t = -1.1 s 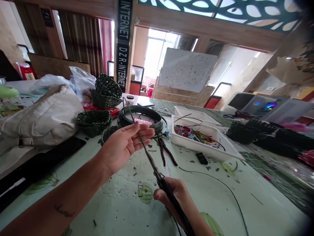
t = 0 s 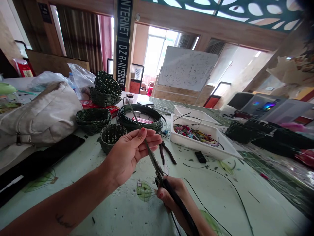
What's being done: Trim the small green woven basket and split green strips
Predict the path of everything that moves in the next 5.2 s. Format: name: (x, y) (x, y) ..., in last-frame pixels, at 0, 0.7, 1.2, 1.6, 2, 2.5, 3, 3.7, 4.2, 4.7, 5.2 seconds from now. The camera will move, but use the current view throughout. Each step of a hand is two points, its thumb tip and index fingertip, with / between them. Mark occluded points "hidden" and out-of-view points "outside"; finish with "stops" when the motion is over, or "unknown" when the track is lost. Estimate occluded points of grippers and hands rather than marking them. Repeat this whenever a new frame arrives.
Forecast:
long green plastic strip: (146, 140) (145, 140) (138, 138) (140, 140) (141, 138) (144, 139) (143, 138) (144, 140) (146, 143) (146, 143) (143, 140)
left hand: (146, 130)/(153, 132) (145, 130)/(152, 132) (136, 120)/(145, 121) (138, 123)/(145, 125) (139, 125)/(147, 127) (143, 129)/(152, 131) (142, 128)/(150, 132) (144, 129)/(152, 133) (150, 134)/(157, 139) (149, 133)/(156, 137) (143, 131)/(150, 133)
right hand: (155, 187)/(165, 197) (151, 187)/(164, 199) (146, 191)/(166, 197) (150, 189)/(166, 196) (151, 189)/(165, 197) (157, 195)/(163, 200) (154, 190)/(165, 201) (150, 189)/(166, 197) (155, 186)/(165, 197) stops

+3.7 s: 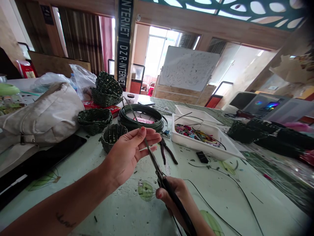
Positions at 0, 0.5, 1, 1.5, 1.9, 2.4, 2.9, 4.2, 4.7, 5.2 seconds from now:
left hand: (146, 129)/(153, 133) (151, 134)/(158, 139) (150, 133)/(158, 137) (145, 131)/(151, 133) (149, 134)/(157, 137) (147, 134)/(155, 137) (141, 126)/(149, 127) (146, 132)/(152, 134) (142, 127)/(149, 130) (150, 135)/(156, 139)

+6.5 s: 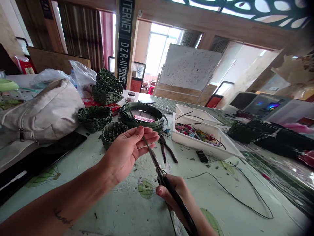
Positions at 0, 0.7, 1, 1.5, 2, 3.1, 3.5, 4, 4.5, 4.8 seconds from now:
right hand: (154, 186)/(167, 194) (155, 186)/(167, 195) (151, 186)/(166, 196) (150, 187)/(165, 195) (150, 188)/(167, 194) (149, 189)/(165, 197) (148, 189)/(165, 197) (154, 189)/(167, 196) (153, 187)/(165, 197) (149, 188)/(164, 196)

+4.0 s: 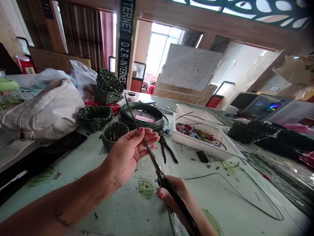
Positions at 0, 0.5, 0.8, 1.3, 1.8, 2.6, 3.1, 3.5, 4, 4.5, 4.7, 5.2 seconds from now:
left hand: (144, 129)/(150, 131) (144, 131)/(151, 133) (144, 131)/(150, 133) (139, 124)/(143, 124) (145, 132)/(150, 132) (146, 131)/(150, 132) (151, 136)/(155, 138) (149, 135)/(155, 136) (139, 124)/(144, 125) (143, 128)/(152, 130) (143, 128)/(150, 130) (142, 129)/(149, 130)
right hand: (155, 189)/(167, 196) (154, 187)/(166, 197) (150, 188)/(165, 197) (148, 190)/(166, 195) (154, 189)/(164, 196) (149, 190)/(165, 197) (152, 189)/(166, 196) (150, 188)/(165, 199) (147, 190)/(166, 195) (152, 191)/(165, 196) (150, 191)/(167, 198) (148, 192)/(164, 200)

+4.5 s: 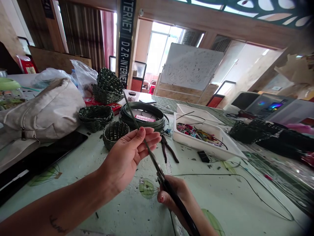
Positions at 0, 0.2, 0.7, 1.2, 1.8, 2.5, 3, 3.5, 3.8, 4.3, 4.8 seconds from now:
long green plastic strip: (145, 140) (145, 140) (144, 140) (148, 146) (147, 144) (145, 141) (146, 143) (145, 141) (141, 139) (143, 140) (145, 141)
left hand: (144, 128)/(153, 130) (144, 128)/(152, 130) (143, 129)/(150, 130) (151, 135)/(157, 138) (150, 136)/(156, 138) (146, 131)/(152, 134) (148, 132)/(154, 136) (145, 130)/(151, 133) (139, 125)/(144, 124) (142, 127)/(149, 129) (145, 131)/(151, 132)
right hand: (154, 191)/(166, 196) (151, 191)/(168, 198) (149, 192)/(166, 200) (151, 190)/(168, 194) (150, 188)/(167, 198) (152, 189)/(169, 194) (150, 190)/(168, 196) (149, 188)/(168, 198) (147, 189)/(168, 196) (149, 191)/(168, 196) (153, 190)/(165, 198)

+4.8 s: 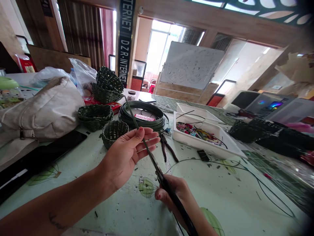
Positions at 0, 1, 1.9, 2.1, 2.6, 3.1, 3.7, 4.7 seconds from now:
left hand: (144, 130)/(150, 131) (149, 134)/(155, 138) (145, 131)/(151, 134) (137, 123)/(144, 125) (142, 127)/(149, 130) (145, 130)/(152, 133) stops
right hand: (153, 189)/(165, 197) (153, 189)/(164, 196) (147, 187)/(164, 197) (145, 189)/(163, 196) (151, 189)/(166, 194) (150, 190)/(165, 196) (147, 188)/(163, 197) (146, 186)/(163, 195)

